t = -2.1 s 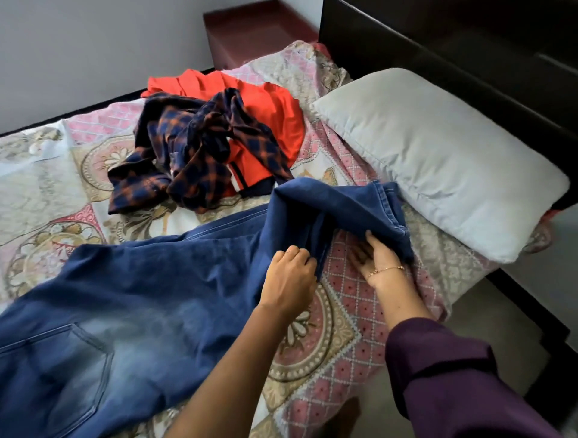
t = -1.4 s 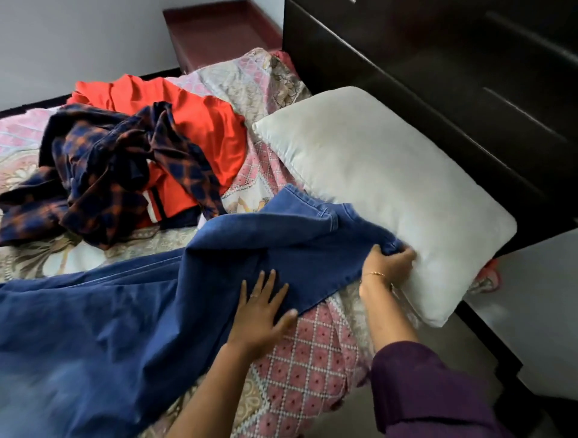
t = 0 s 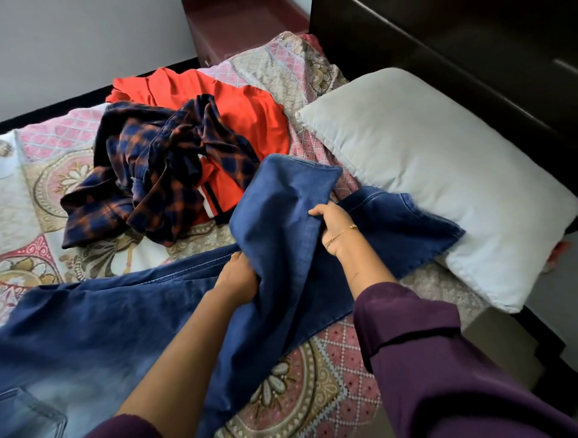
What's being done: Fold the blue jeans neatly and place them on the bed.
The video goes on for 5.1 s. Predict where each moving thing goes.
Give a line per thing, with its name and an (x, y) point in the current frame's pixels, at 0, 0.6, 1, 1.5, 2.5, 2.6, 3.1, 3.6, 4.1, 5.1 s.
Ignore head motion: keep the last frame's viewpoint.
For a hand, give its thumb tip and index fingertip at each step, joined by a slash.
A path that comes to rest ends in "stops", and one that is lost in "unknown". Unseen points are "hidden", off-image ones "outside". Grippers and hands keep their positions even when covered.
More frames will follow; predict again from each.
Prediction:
blue jeans: (135, 334) (171, 300) (197, 293) (226, 263) (340, 279) (343, 283) (232, 294) (136, 348) (161, 354) (65, 404)
left hand: (257, 271)/(258, 258) (281, 245)/(278, 225) (292, 233)/(294, 228) (395, 193)/(371, 191) (408, 164)/(401, 164) (411, 175)/(401, 162) (358, 208)/(370, 219) (272, 267)/(274, 264) (271, 259)/(243, 237) (156, 285)/(181, 283)
right hand: (310, 216)/(309, 204) (463, 233)/(418, 225) (428, 247)/(437, 235) (455, 234)/(460, 238) (452, 228)/(480, 214) (451, 230)/(481, 215) (367, 244)/(381, 228) (304, 256)/(313, 233) (299, 265)/(308, 236) (163, 341)/(180, 311)

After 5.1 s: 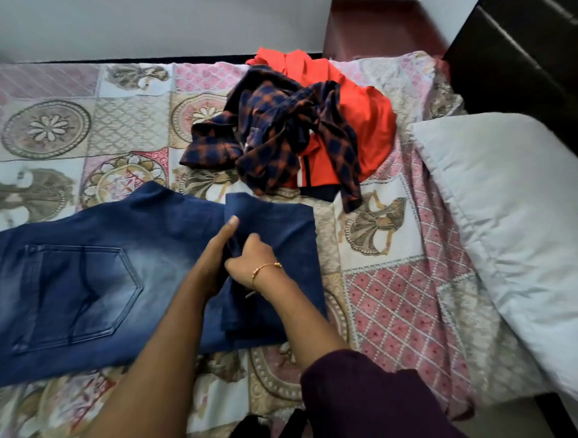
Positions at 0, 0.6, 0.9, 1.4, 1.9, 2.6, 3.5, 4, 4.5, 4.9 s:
blue jeans: (144, 275) (111, 288) (117, 281) (83, 285) (58, 294) (60, 294) (69, 291) (47, 293) outside outside
left hand: (237, 218)/(254, 226) (235, 266)/(222, 236) (245, 277)/(230, 241) (185, 246)/(195, 247) (66, 267)/(73, 270) (76, 264)/(49, 256) (135, 265)/(116, 238) (108, 270)/(117, 239) outside outside
right hand: (227, 264)/(243, 249) (244, 258)/(264, 227) (248, 253)/(266, 227) (200, 236)/(203, 230) (64, 268)/(79, 259) (111, 271)/(151, 241) (186, 250)/(199, 259) (127, 241)/(141, 231) outside outside

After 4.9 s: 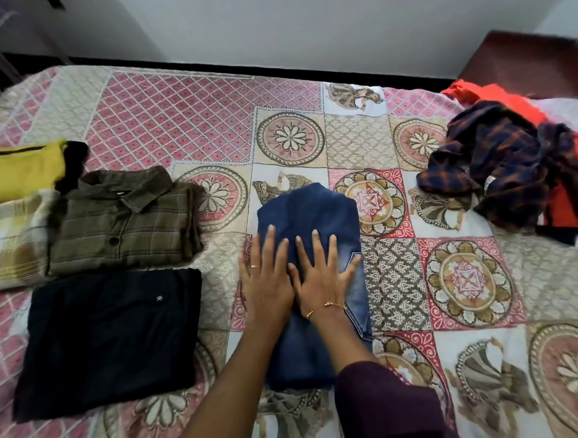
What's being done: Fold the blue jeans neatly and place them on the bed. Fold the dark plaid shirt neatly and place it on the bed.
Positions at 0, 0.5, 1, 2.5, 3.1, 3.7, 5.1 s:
blue jeans: (309, 284) (302, 267) (308, 279) (6, 356) (6, 355) (57, 318) (226, 267)
left hand: (284, 268)/(280, 245) (276, 267)/(270, 238) (283, 267)/(265, 288) (108, 369)/(140, 360) (78, 320)/(65, 277) (88, 294)/(69, 263) (497, 236)/(498, 190)
right hand: (291, 265)/(297, 245) (285, 265)/(292, 239) (310, 262)/(321, 244) (87, 297)/(89, 255) (88, 315)/(136, 261) (120, 302)/(161, 268) (537, 251)/(544, 227)

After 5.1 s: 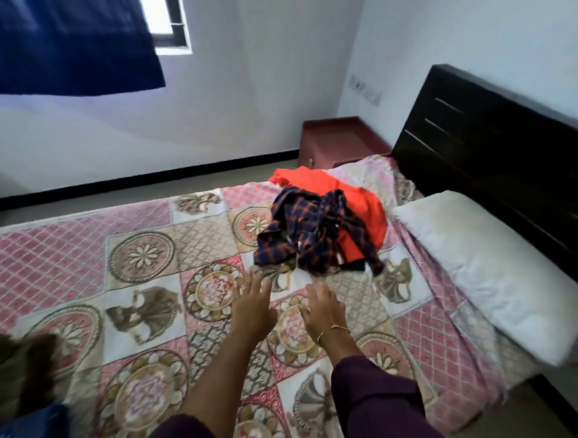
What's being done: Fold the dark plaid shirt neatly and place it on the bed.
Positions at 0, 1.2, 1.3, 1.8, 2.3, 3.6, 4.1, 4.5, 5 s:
navy and orange plaid shirt: (309, 228) (314, 231) (315, 231) (352, 230) (396, 209) (351, 206) (354, 226) (361, 228) (371, 199)
left hand: (274, 303)/(269, 271) (334, 229)/(343, 230) (327, 225)/(338, 231) (404, 211)/(390, 207) (460, 114)/(466, 118) (400, 98)/(410, 104) (406, 185)/(396, 158) (381, 220)/(365, 221) (426, 23)/(425, 26)
right hand: (301, 303)/(308, 283) (346, 227)/(336, 224) (351, 213)/(342, 212) unknown

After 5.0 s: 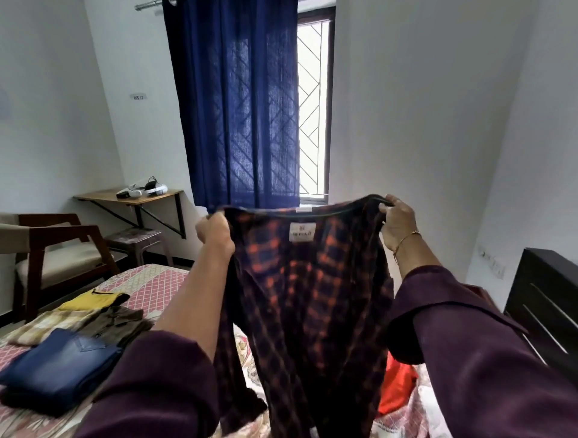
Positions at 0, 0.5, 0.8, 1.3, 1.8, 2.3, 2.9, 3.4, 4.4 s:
navy and orange plaid shirt: (307, 316) (301, 346) (283, 366) (264, 370) (265, 366) (268, 376) (264, 386) (262, 392) (259, 398)
left hand: (224, 210)/(224, 211) (287, 259)/(294, 257) (276, 279)/(286, 275) (265, 289)/(266, 279) (266, 289)/(267, 286) (266, 297)/(269, 291) (260, 306)/(263, 307) (260, 308)/(262, 309) (254, 320)/(264, 303)
right hand: (376, 213)/(377, 198) (305, 254)/(306, 246) (284, 282)/(278, 268) (265, 289)/(261, 285) (268, 294)/(267, 286) (274, 299)/(278, 291) (265, 313)/(265, 306) (265, 309)/(259, 310) (275, 317)/(265, 312)

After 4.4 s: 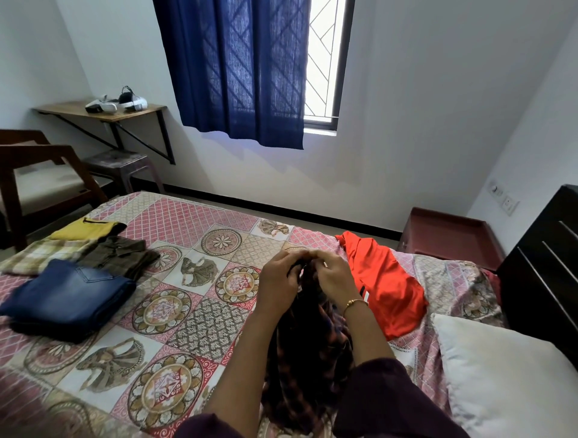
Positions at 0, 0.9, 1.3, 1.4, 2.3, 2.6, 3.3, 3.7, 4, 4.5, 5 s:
navy and orange plaid shirt: (305, 345) (305, 349) (308, 344) (310, 345) (319, 337) (321, 340) (311, 345) (312, 345) (311, 348) (318, 344) (320, 341)
left hand: (293, 265)/(303, 247) (290, 267)/(293, 266) (294, 261)/(303, 253) (296, 263)/(307, 253) (314, 264)/(318, 262) (312, 255)/(320, 251) (307, 251)/(311, 254) (311, 258)/(316, 257) (315, 265)/(310, 271) (309, 254)/(300, 259) (309, 251)/(304, 252)
right hand: (315, 262)/(302, 256) (302, 273)/(300, 270) (307, 258)/(303, 261) (307, 259)/(304, 261) (334, 243)/(333, 243) (318, 259)/(317, 252) (302, 277)/(306, 268) (321, 266)/(314, 262) (314, 278)/(312, 275) (319, 278)/(323, 286) (327, 277)/(324, 277)

